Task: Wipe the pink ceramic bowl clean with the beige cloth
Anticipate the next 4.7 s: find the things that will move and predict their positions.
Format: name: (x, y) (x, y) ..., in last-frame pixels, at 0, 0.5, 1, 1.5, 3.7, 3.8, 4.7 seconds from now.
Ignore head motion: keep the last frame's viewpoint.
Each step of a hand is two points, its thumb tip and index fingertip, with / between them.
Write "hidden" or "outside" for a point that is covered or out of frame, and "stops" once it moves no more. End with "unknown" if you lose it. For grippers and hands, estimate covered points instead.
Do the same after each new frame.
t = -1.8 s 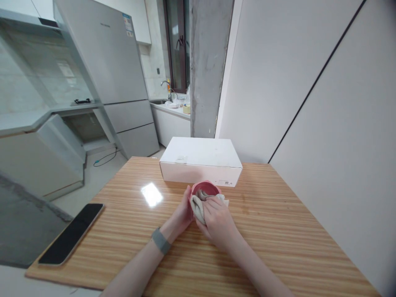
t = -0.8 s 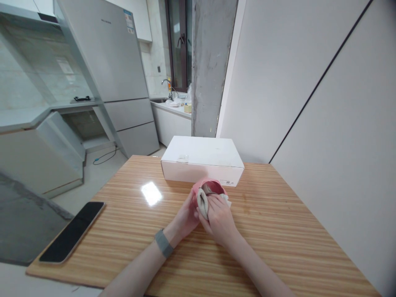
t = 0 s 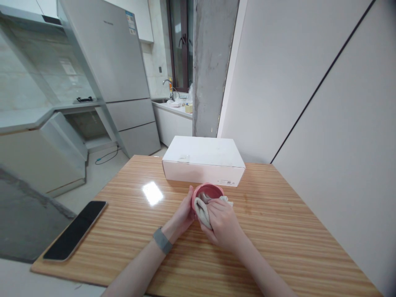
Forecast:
beige cloth: (204, 210) (209, 203) (211, 200) (205, 207) (206, 208) (209, 205) (202, 208)
left hand: (194, 188)/(207, 195) (199, 197)/(206, 198) (201, 194)/(211, 193) (195, 189)/(209, 193) unknown
right hand: (201, 220)/(198, 216) (206, 211)/(204, 209) (206, 205)/(204, 202) (202, 217)/(200, 213) (204, 216)/(204, 217) (204, 213)/(205, 215) (200, 216)/(198, 217)

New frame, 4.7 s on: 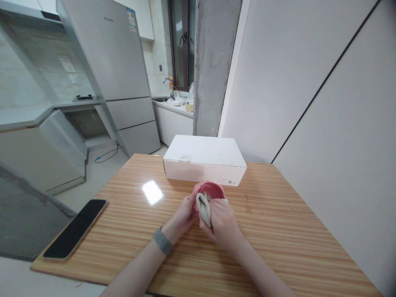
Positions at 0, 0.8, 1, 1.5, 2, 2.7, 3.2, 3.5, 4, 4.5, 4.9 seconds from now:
right hand: (202, 216)/(201, 216) (200, 214)/(204, 210) (202, 213)/(202, 202) (202, 214)/(200, 208) (203, 225)/(202, 225) (205, 211)/(204, 206) (201, 216)/(202, 217) (202, 222)/(203, 222) (206, 213)/(206, 214) (201, 210)/(202, 208) (198, 217)/(200, 217)

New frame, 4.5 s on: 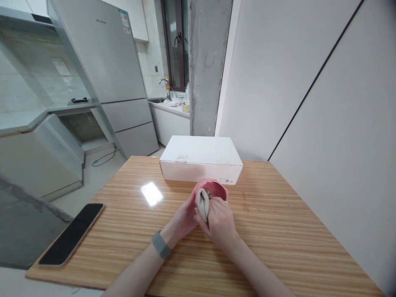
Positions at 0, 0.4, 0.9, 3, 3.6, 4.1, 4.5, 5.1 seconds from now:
pink ceramic bowl: (210, 192) (206, 195) (208, 195) (212, 194) (210, 194) (204, 200) (207, 197) (211, 194)
beige cloth: (204, 203) (199, 209) (201, 209) (206, 206) (202, 207) (198, 217) (201, 212) (206, 204)
left hand: (197, 192)/(209, 195) (192, 188)/(206, 197) (193, 193)/(201, 197) (196, 191)/(206, 200) (194, 191)/(209, 199) (190, 188)/(203, 198) (193, 193)/(199, 199) (198, 194)/(211, 197)
right hand: (197, 210)/(199, 208) (195, 217)/(197, 217) (199, 216)/(202, 217) (201, 212)/(204, 216) (197, 215)/(199, 217) (195, 227)/(198, 228) (198, 219)/(201, 219) (199, 210)/(202, 214)

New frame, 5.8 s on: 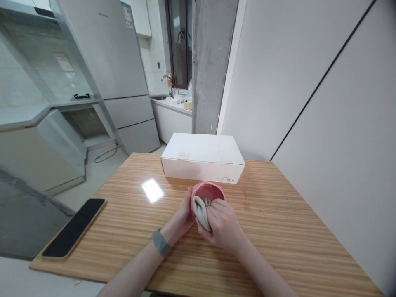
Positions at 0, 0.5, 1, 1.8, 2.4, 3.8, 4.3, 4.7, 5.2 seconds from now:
pink ceramic bowl: (208, 196) (210, 195) (212, 192) (205, 196) (209, 194) (202, 207) (205, 205) (206, 203) (206, 196)
beige cloth: (202, 211) (204, 211) (210, 203) (200, 213) (211, 203) (213, 207) (240, 186) (226, 186) (227, 186)
left hand: (191, 188)/(208, 197) (194, 192)/(201, 200) (200, 195)/(212, 195) (190, 186)/(204, 193) (199, 193)/(211, 191) (194, 186)/(209, 192) (193, 187)/(206, 189) (193, 187)/(206, 188) (192, 186)/(203, 183)
right hand: (199, 219)/(202, 220) (201, 218)/(204, 219) (205, 207)/(206, 215) (198, 221)/(201, 224) (208, 206)/(209, 214) (215, 214)/(208, 210) (248, 187)/(242, 186) (228, 189)/(223, 189) (229, 187)/(223, 186)

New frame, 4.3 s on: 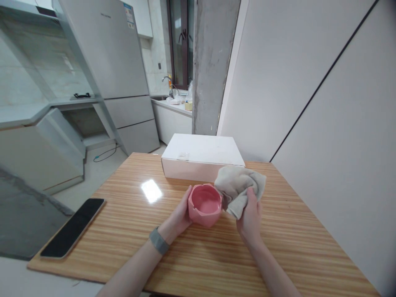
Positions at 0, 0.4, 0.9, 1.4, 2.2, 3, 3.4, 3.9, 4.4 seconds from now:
pink ceramic bowl: (205, 205) (206, 203) (206, 197) (201, 191) (211, 198) (208, 194) (211, 199) (202, 192) (206, 200)
beige cloth: (239, 186) (226, 187) (227, 187) (224, 189) (229, 186) (231, 187) (231, 186) (225, 188) (227, 190)
left hand: (193, 187)/(206, 189) (194, 187)/(206, 189) (192, 186)/(203, 184) (189, 185)/(197, 179) (199, 195)/(207, 189) (202, 200)/(203, 188) (210, 214)/(205, 187) (205, 205)/(194, 178) (193, 190)/(201, 186)
right hand: (247, 187)/(242, 186) (228, 189)/(223, 190) (229, 187)/(223, 187) (227, 190)/(221, 188) (233, 188)/(226, 188) (234, 189)/(227, 187) (234, 188)/(227, 190) (227, 192)/(224, 188) (231, 194)/(227, 191)

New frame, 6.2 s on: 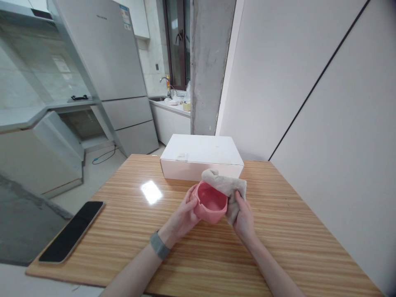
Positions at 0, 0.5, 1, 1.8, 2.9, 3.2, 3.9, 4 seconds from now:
pink ceramic bowl: (210, 202) (212, 204) (199, 195) (209, 201) (207, 197) (208, 200) (199, 193) (200, 194)
beige cloth: (229, 190) (228, 188) (221, 192) (228, 190) (227, 188) (228, 189) (222, 191) (223, 191)
left hand: (197, 198)/(199, 186) (204, 206)/(206, 188) (199, 198)/(192, 178) (199, 201)/(204, 192) (200, 200)/(198, 181) (201, 206)/(199, 185) (199, 198)/(188, 179) (201, 200)/(191, 179)
right hand: (234, 191)/(229, 194) (233, 190)/(229, 195) (227, 194)/(222, 190) (235, 191)/(228, 191) (233, 191)/(227, 189) (234, 191)/(227, 188) (227, 194)/(223, 189) (228, 193)/(223, 188)

